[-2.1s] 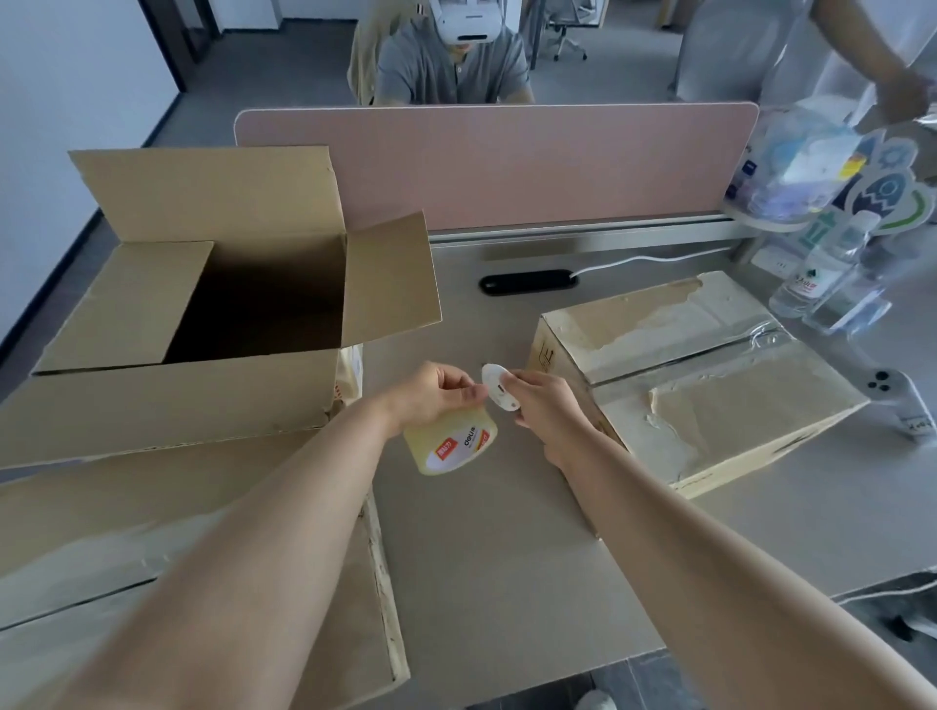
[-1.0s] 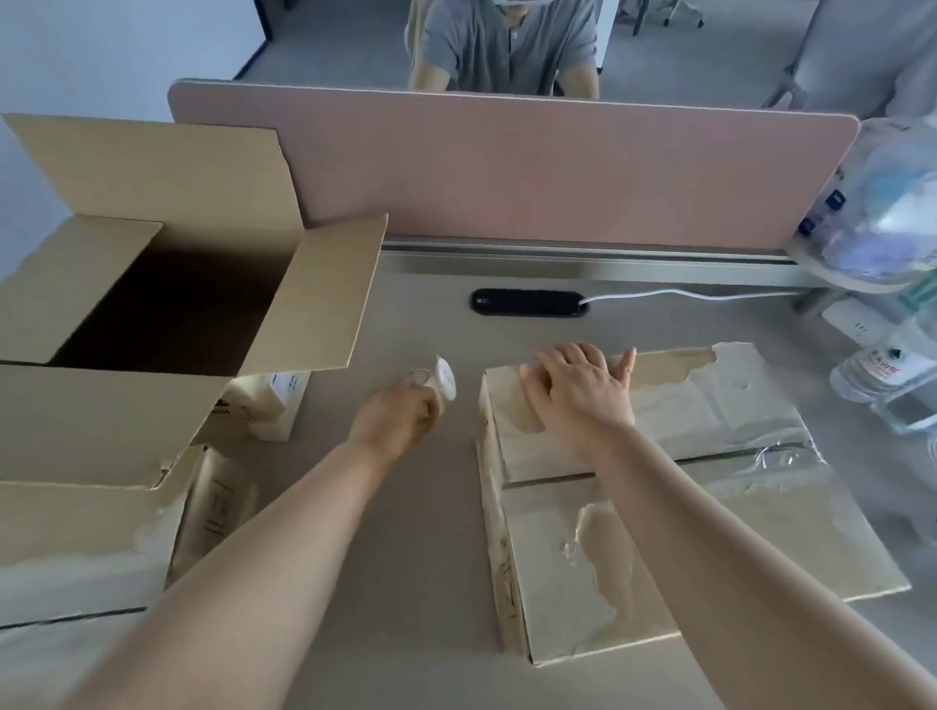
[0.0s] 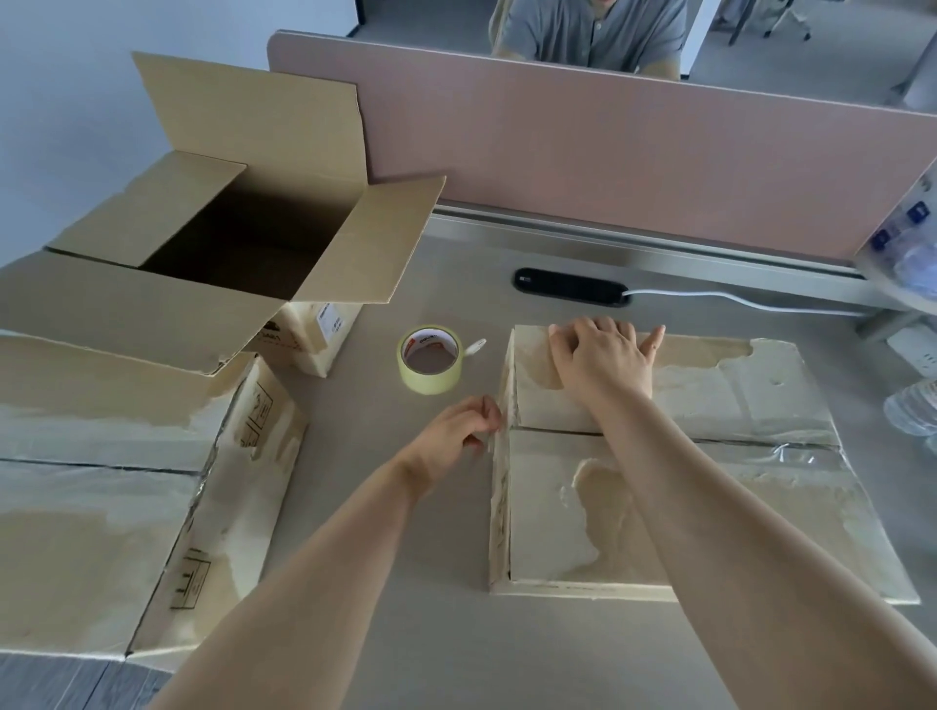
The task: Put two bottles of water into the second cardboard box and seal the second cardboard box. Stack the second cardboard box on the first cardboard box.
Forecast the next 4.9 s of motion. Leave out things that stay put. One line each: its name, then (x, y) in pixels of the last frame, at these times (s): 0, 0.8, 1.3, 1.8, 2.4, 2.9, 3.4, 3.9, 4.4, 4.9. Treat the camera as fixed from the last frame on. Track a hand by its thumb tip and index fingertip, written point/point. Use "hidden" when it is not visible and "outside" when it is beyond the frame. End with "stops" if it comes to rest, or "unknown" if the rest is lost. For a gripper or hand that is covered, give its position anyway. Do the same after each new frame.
worn taped PICO cardboard box: (681, 461) (681, 461) (681, 461) (681, 461) (673, 476) (637, 464) (633, 461) (639, 472) (622, 461) (483, 363)
left hand: (492, 431)/(493, 430) (483, 440)/(489, 425) (482, 435)/(477, 446) (498, 435)/(488, 449) (529, 408)/(507, 423) (520, 403)/(496, 414) (497, 401)/(471, 439) (503, 439)/(474, 449) (488, 446)/(476, 456) (168, 425)/(127, 359)
right hand: (562, 326)/(571, 337) (560, 326)/(570, 335) (560, 327)/(570, 336) (561, 329)/(572, 334) (575, 404)/(626, 367) (755, 417)/(790, 448) (818, 422)/(788, 455) (830, 446)/(802, 476) (841, 468)/(807, 498) (807, 323)/(763, 344)

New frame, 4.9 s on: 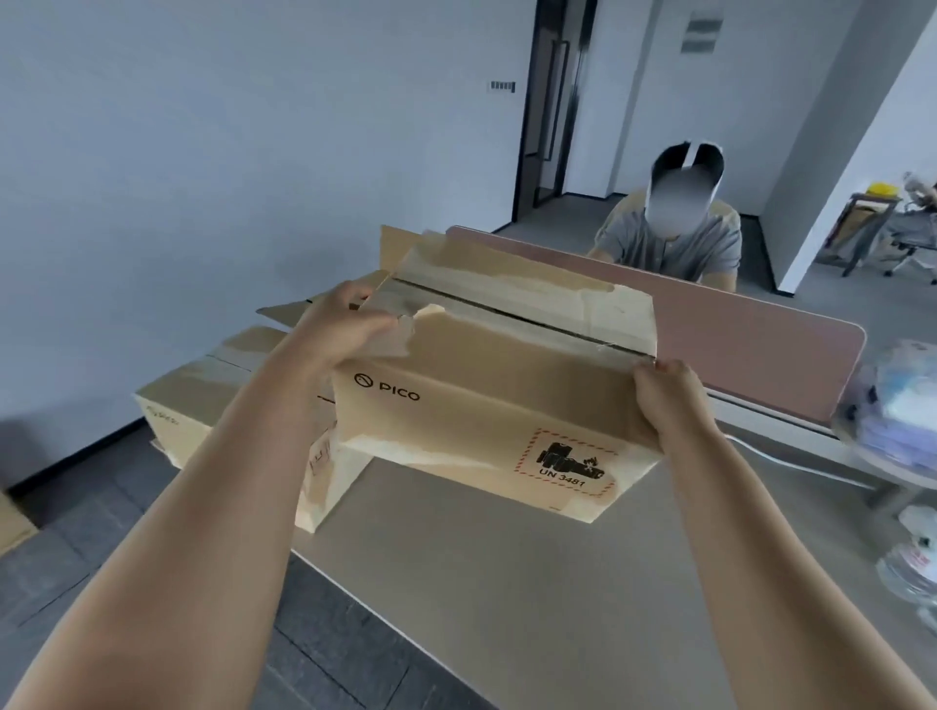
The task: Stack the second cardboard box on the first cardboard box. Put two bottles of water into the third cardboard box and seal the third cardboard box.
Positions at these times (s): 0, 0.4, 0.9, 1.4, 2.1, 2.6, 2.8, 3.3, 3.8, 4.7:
worn taped PICO cardboard box: (501, 378) (317, 362) (254, 347) (262, 348) (249, 347) (254, 355) stops
brown PICO cardboard box: (389, 252) (389, 252) (389, 252) (389, 252) (389, 252) (389, 252) (389, 252) (418, 295) (415, 291) (422, 301)
left hand: (393, 313)/(386, 299) (162, 280)/(162, 275) (104, 280)/(104, 280) (105, 271)/(108, 276) (229, 244)/(237, 237) (432, 309)/(437, 297) (431, 338)/(419, 335) (444, 344)/(427, 353) (431, 329)/(431, 327) (440, 346)/(437, 324)
right hand: (645, 367)/(633, 381) (421, 331)/(422, 344) (313, 312)/(326, 324) (304, 314)/(343, 319) (331, 289)/(376, 282) (483, 329)/(501, 321) (487, 333)/(507, 318) (484, 341)/(485, 326) (491, 344)/(495, 330) (458, 352)/(459, 356)

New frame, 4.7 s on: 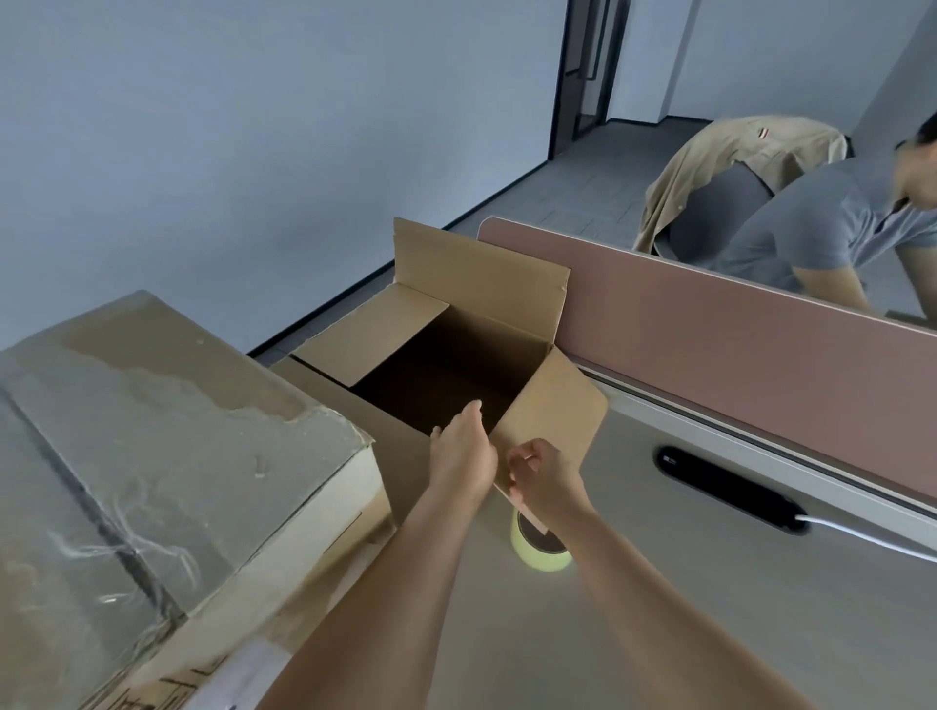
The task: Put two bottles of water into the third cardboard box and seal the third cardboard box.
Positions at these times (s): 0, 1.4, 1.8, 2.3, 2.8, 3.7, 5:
brown PICO cardboard box: (447, 373) (503, 367) (625, 375) outside outside outside outside
left hand: (479, 440)/(472, 395) (466, 418)/(462, 390) (584, 377)/(572, 376) outside outside outside outside
right hand: (509, 453)/(510, 452) (561, 423)/(545, 426) (749, 459)/(736, 460) outside outside outside outside

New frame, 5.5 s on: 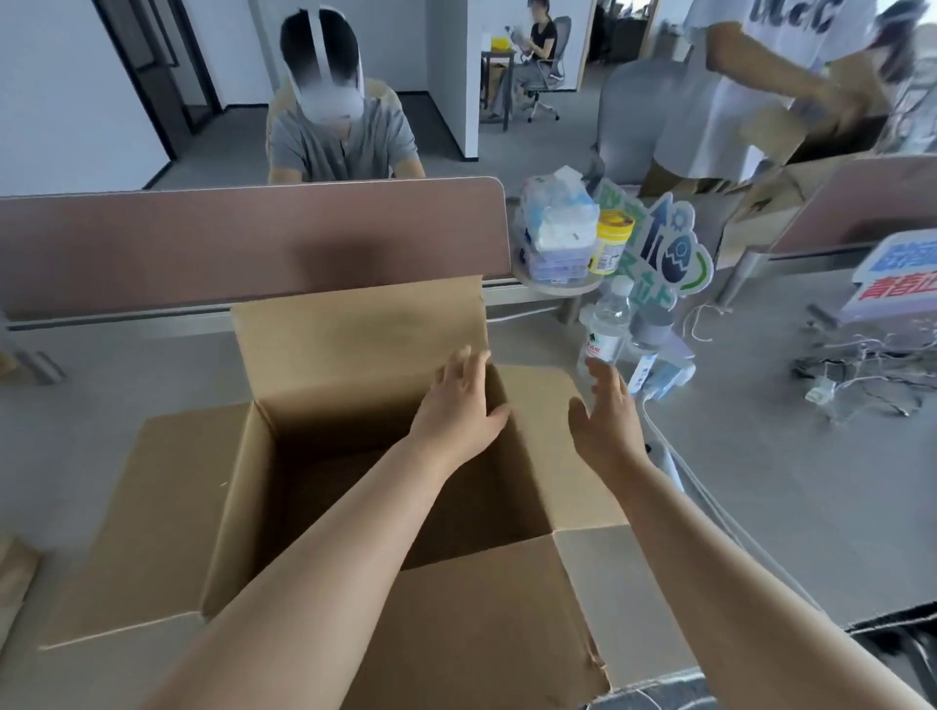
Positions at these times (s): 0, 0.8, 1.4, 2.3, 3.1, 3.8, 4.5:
water bottle with white cap: (605, 328) (607, 323) (618, 310) (335, 524) (358, 544) (359, 524) (359, 524)
clear bottle with grey cap: (641, 351) (641, 349) (667, 319) (432, 490) (430, 503) (407, 517) (407, 517)
left hand: (507, 399)/(482, 342) (613, 347)/(591, 305) (647, 304)/(608, 304) (364, 488)/(294, 464) (364, 460)/(331, 425) (266, 622)/(229, 610) (260, 643)/(225, 612)
right hand: (578, 402)/(588, 361) (632, 363)/(649, 329) (649, 300)/(666, 304) (398, 470)/(436, 436) (420, 446)/(435, 407) (500, 553)/(537, 507) (505, 572)/(522, 541)

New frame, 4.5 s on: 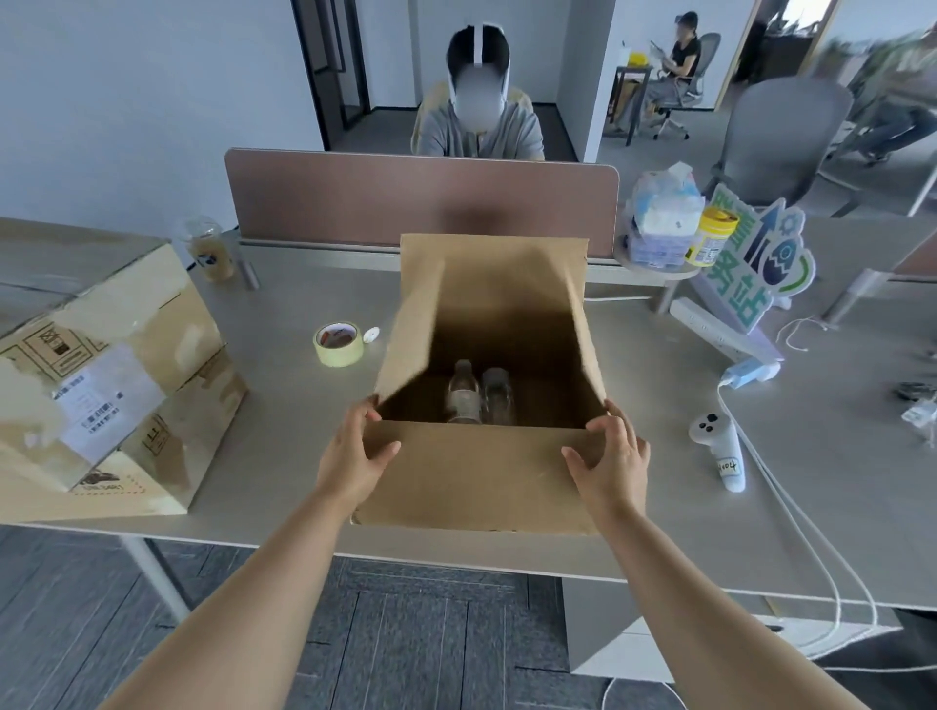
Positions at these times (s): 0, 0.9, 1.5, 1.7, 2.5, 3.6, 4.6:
yellowish packing tape roll: (338, 344) (338, 344) (338, 344) (338, 344) (338, 344) (338, 342) (478, 289)
small white oval cutter: (372, 334) (372, 334) (372, 334) (372, 334) (372, 334) (372, 334) (496, 294)
left hand: (395, 443)/(377, 417) (319, 354)/(382, 377) (382, 396)/(354, 375) (387, 363)/(358, 350) (386, 279)/(410, 293) (346, 368)/(348, 367) (485, 325)/(466, 313)
right hand: (569, 444)/(586, 426) (597, 421)/(607, 408) (519, 396)/(526, 368) (483, 369)/(497, 341) (464, 323)/(491, 286) (437, 316)/(458, 299) (521, 296)/(525, 258)

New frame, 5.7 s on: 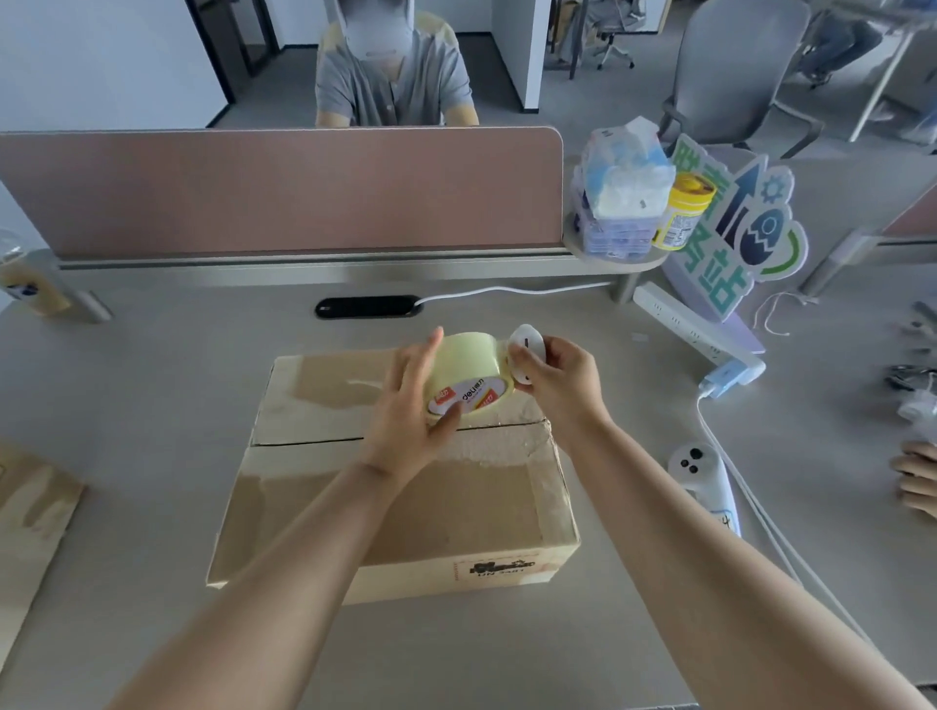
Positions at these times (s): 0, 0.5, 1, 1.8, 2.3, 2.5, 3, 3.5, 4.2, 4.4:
yellowish packing tape roll: (466, 375) (486, 382) (487, 389) (452, 400) (454, 401) (450, 403) (447, 404) (440, 405) stops
small white oval cutter: (526, 351) (555, 376) (583, 390) (623, 404) (603, 415) (587, 421) (574, 430) (561, 445) (547, 376) (506, 387)
left hand: (462, 391)/(442, 326) (470, 379)/(461, 331) (459, 399)/(463, 337) (432, 405)/(454, 347) (434, 400)/(465, 343) (428, 403)/(459, 348) (426, 405)/(432, 345) (418, 409)/(418, 359) (414, 414)/(409, 382) (424, 411)/(422, 367)
right hand: (510, 345)/(513, 359) (539, 364)/(531, 385) (577, 388)/(565, 400) (618, 397)/(620, 385) (592, 410)/(595, 401) (579, 418)/(577, 410) (551, 424)/(547, 427) (533, 429)/(529, 465) (524, 385)/(526, 382) (497, 398)/(495, 393)

